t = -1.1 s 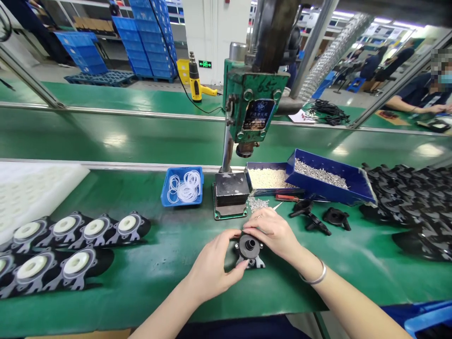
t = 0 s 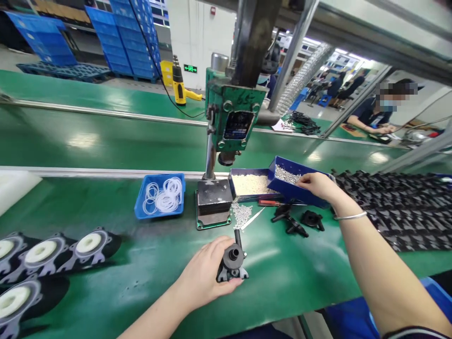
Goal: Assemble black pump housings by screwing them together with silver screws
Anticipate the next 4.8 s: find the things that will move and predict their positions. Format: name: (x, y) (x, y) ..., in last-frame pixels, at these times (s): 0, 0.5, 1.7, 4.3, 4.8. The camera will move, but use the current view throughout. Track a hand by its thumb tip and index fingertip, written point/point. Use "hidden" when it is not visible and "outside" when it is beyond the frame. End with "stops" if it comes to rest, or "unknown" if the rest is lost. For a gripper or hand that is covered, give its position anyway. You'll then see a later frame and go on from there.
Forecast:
left hand: (235, 281)/(235, 243) (237, 284)/(235, 244) (235, 283)/(235, 247) (285, 187)/(278, 182) (265, 184)/(259, 181)
right hand: (294, 184)/(299, 187) (293, 199)/(294, 201) (248, 284)/(238, 284) (315, 180)/(312, 176) (313, 179)/(312, 177)

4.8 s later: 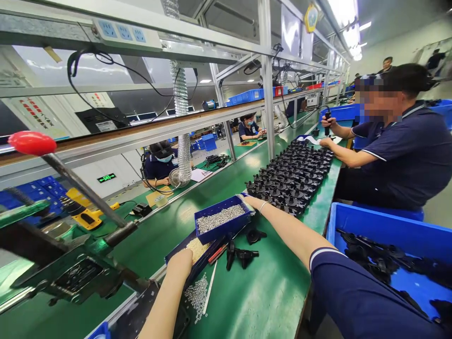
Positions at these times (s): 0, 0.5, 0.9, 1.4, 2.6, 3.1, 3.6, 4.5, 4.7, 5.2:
black pump cover with spout: (245, 256) (245, 256) (245, 256) (245, 256) (245, 256) (245, 256) (245, 256) outside outside outside
thin white stick: hidden hidden (216, 213) (173, 315) outside outside (193, 297) outside outside outside
left hand: (200, 249)/(196, 249) (194, 265)/(195, 266) outside outside outside outside outside outside outside outside
right hand: (236, 206)/(236, 203) (239, 196)/(240, 193) (214, 212)/(214, 210) (174, 318)/(178, 317) outside outside (195, 306)/(198, 311) outside outside outside

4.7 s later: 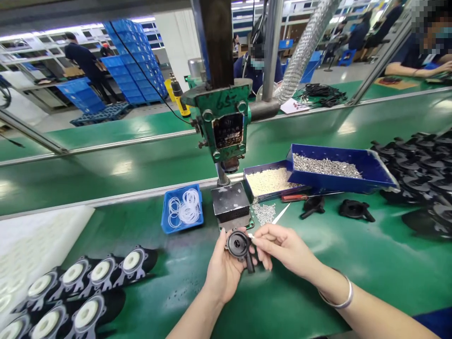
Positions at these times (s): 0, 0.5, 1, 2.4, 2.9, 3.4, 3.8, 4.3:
black pump cover with spout: (239, 246) (235, 247) (238, 248) (243, 256) (261, 229) (253, 242) (258, 254) (254, 246)
black pump body with white impeller: (136, 263) (136, 263) (136, 263) (139, 271) (252, 268) (250, 265) (250, 271) (251, 272)
thin white stick: (255, 238) (248, 248) (248, 246) (248, 281) (256, 255) hidden hidden hidden
left hand: (224, 229)/(245, 231) (223, 230)/(244, 232) (227, 239)/(241, 229) (137, 285)/(148, 251) (263, 290)/(253, 242) (259, 281)/(240, 234) (260, 282)/(253, 250) (260, 282)/(252, 253)
right hand: (257, 241)/(256, 247) (252, 253)/(249, 257) (257, 251)/(254, 259) (256, 258)/(240, 252) (263, 235)/(265, 233) (252, 253)/(254, 247) (252, 261)/(261, 257) (252, 264)/(262, 258)

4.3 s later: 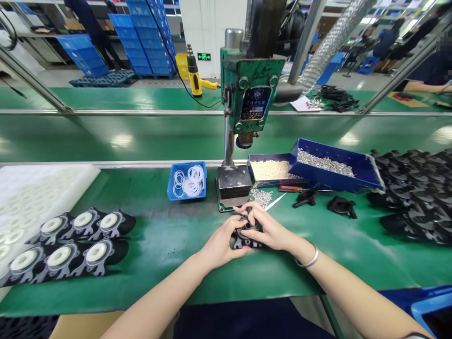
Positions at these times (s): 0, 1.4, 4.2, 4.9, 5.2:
black pump cover with spout: (246, 225) (232, 169) (252, 234) stops
black pump body with white impeller: (244, 239) (233, 176) (251, 244) stops
bunch of small silver screws: hidden hidden hidden (328, 158) (338, 150)
left hand: (249, 251)/(246, 226) (239, 182)/(229, 161) (252, 250)/(255, 225) (245, 243)/(250, 225) (243, 237)/(245, 217)

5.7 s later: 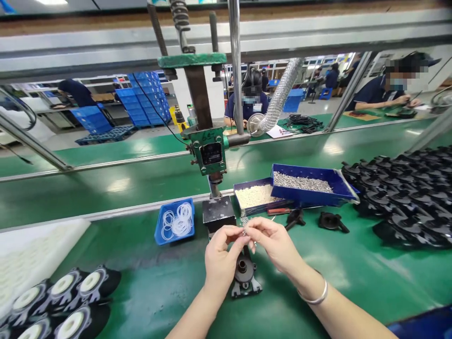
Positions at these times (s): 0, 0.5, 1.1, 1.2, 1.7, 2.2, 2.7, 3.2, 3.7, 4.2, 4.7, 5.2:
bunch of small silver screws: (244, 232) (242, 233) (248, 227) (248, 228) (248, 229) (249, 228) (248, 228) (250, 226) (250, 227) (246, 234) (251, 225) (248, 228)
left hand: (246, 237)/(243, 235) (240, 237)/(238, 240) (221, 251)/(219, 248) (223, 259)/(222, 258) (228, 269)/(231, 274) (230, 274)/(234, 275) (232, 255)/(235, 255) (238, 256)/(248, 253) (238, 254)/(245, 249) (244, 242)/(245, 239) (228, 253)/(232, 247) (241, 284)/(245, 288)
right hand: (247, 232)/(246, 234) (248, 235)/(245, 237) (253, 228)/(248, 230) (252, 229)/(247, 232) (253, 227)/(249, 235) (254, 228)/(249, 232) (253, 228)/(248, 232) (254, 227)/(249, 229) (254, 227)/(249, 231) (252, 233)/(243, 235) stops

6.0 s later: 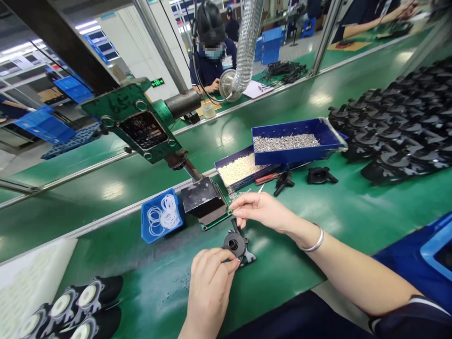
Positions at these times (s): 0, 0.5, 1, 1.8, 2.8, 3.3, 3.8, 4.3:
black pump cover with spout: (234, 244) (235, 243) (239, 242) stops
bunch of small silver screws: (230, 209) (234, 229) hidden hidden hidden hidden hidden hidden
left hand: (230, 264)/(237, 266) (234, 268)/(235, 257) (250, 265)/(232, 228) (251, 266)/(233, 231) (252, 266)/(233, 231) (252, 266)/(233, 231) (248, 267)/(229, 230) (248, 267)/(226, 230)
right hand: (235, 214)/(232, 212) (253, 239)/(234, 233) (257, 243)/(228, 239) (255, 246)/(229, 240) (257, 245)/(243, 244) (262, 248)/(246, 249) (267, 152)/(263, 143) (236, 251)/(226, 226)

